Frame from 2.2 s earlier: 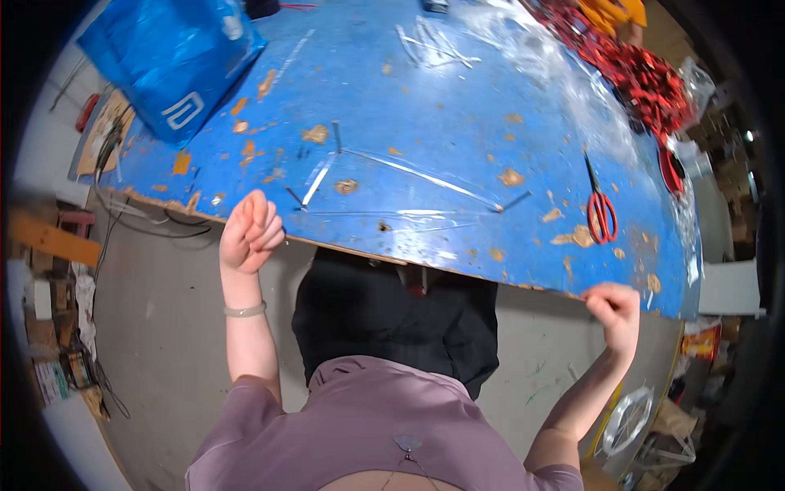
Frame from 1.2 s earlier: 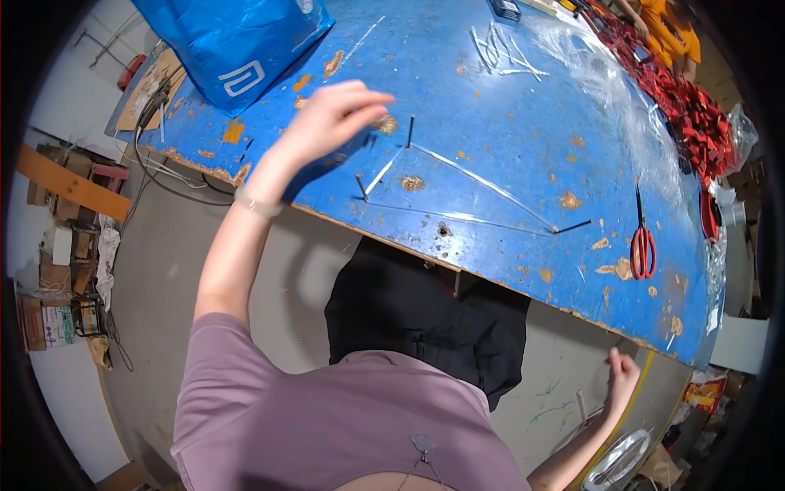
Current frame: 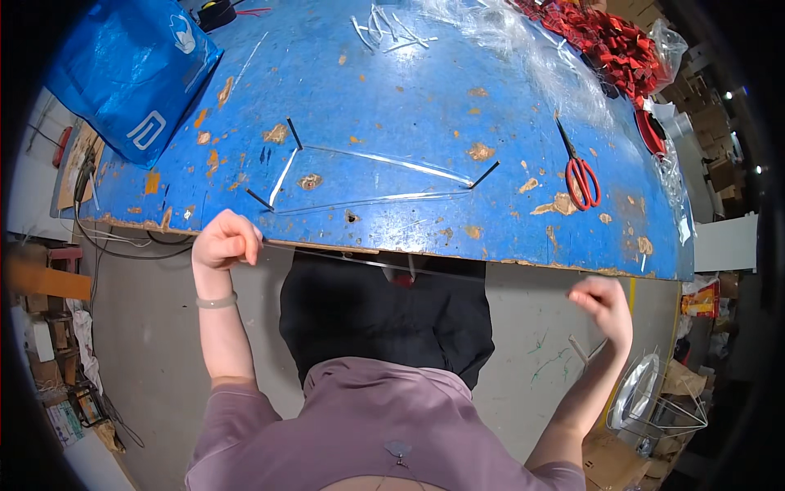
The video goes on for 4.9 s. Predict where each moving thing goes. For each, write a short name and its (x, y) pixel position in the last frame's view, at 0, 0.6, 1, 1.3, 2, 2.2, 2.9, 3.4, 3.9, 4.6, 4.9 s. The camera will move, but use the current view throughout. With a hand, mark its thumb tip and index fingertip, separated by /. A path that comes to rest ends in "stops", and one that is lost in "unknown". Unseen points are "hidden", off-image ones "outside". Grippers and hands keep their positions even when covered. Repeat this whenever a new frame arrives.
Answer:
thin silver wire: (411, 270) (419, 121) (473, 192) (471, 185) (419, 314) (407, 254) (425, 167) (473, 179) (465, 334) (386, 103) (384, 106)
left hand: (238, 244)/(249, 260) (282, 107)/(292, 112) (245, 122)/(252, 109) (554, 377)/(563, 354) (250, 270)/(264, 289) (190, 215)/(213, 238) (278, 145)/(286, 136) (551, 404)/(576, 380) (363, 300)/(366, 313) (256, 94)/(269, 108) (235, 88)/(249, 101)
right hand: (571, 296)/(575, 296) (562, 147)/(563, 158) (588, 315)/(585, 327) (541, 406)/(533, 415) (569, 348)/(571, 348) (567, 272)/(567, 274) (576, 214)/(585, 227) (541, 414)/(536, 421) (574, 376)/(574, 374) (536, 130)/(533, 135) (597, 149)/(592, 159)

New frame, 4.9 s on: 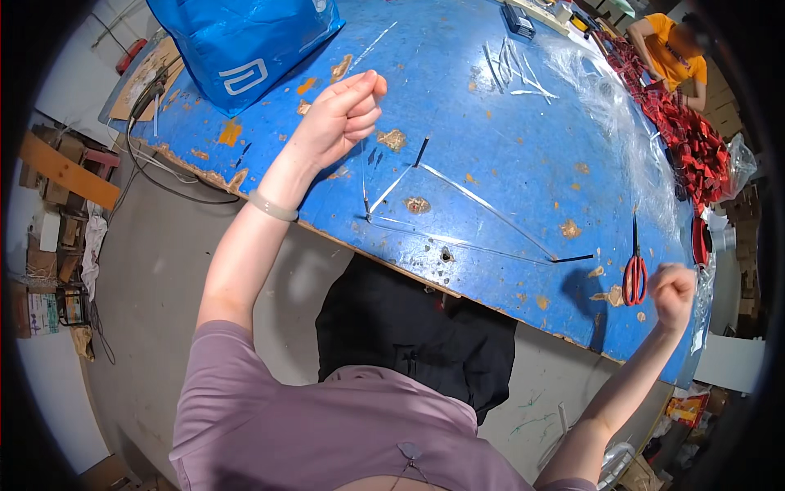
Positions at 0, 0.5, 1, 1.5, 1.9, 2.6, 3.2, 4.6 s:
thin silver wire: (521, 166) (507, 220) (553, 337) (548, 250) (488, 385) (528, 179) (518, 228) (510, 408)
left hand: (371, 76)/(382, 95) (399, 159)/(411, 154) (547, 305)/(558, 251) (536, 488)/(573, 456) (375, 337)/(368, 345) (413, 124)/(415, 134) (396, 188)/(403, 175) (491, 388)/(467, 394)
right hand: (666, 267)/(658, 272) (614, 299)/(615, 311) (551, 441)/(545, 444) (520, 474)/(522, 474) (572, 435)/(572, 431) (627, 241)/(627, 255) (615, 350)/(611, 363) (537, 474)/(535, 473)

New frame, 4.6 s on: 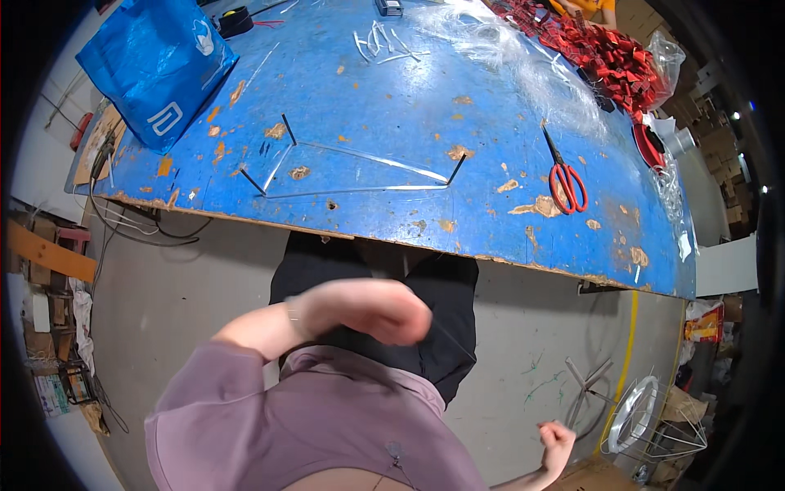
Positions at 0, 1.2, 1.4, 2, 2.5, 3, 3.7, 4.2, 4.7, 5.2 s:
thin silver wire: (466, 354) (392, 106) (421, 176) (466, 192) (450, 186) (496, 336) (339, 157) (358, 97) (372, 103) (392, 131)
left hand: (411, 322)/(391, 335) (269, 88)/(282, 100) (305, 138)/(309, 132) (392, 235)/(403, 218) (542, 407)/(546, 387) (399, 298)/(395, 312) (210, 139)/(211, 147) (237, 118)/(253, 117) (250, 130)/(256, 143) (286, 141)/(284, 140)
right hand: (539, 427)/(538, 428) (553, 137)/(553, 143) (569, 187)/(575, 197) (563, 311)/(561, 318) (548, 388)/(551, 387) (559, 378)/(562, 380) (512, 187)/(515, 188) (520, 85)/(520, 81) (580, 74)/(579, 67) (530, 130)/(545, 139)

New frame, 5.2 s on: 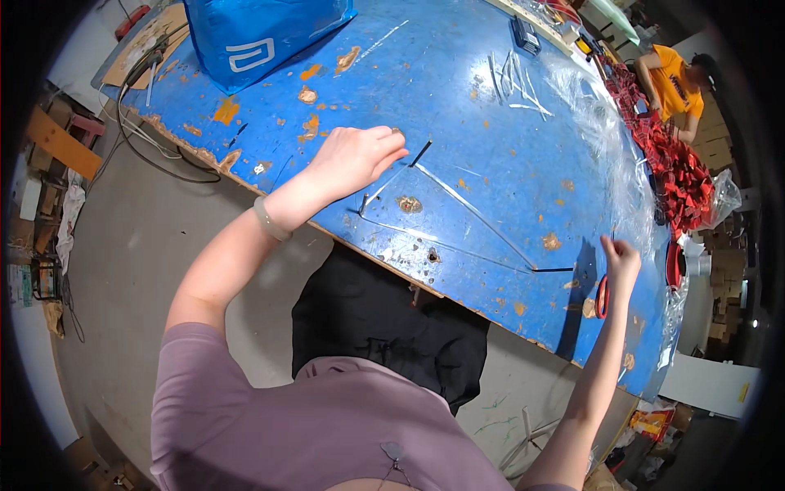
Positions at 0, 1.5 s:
thin silver wire: (503, 190) (486, 376)
left hand: (399, 153)/(395, 149) (433, 336)/(426, 350)
right hand: (606, 237)/(611, 247) (547, 440)/(547, 442)

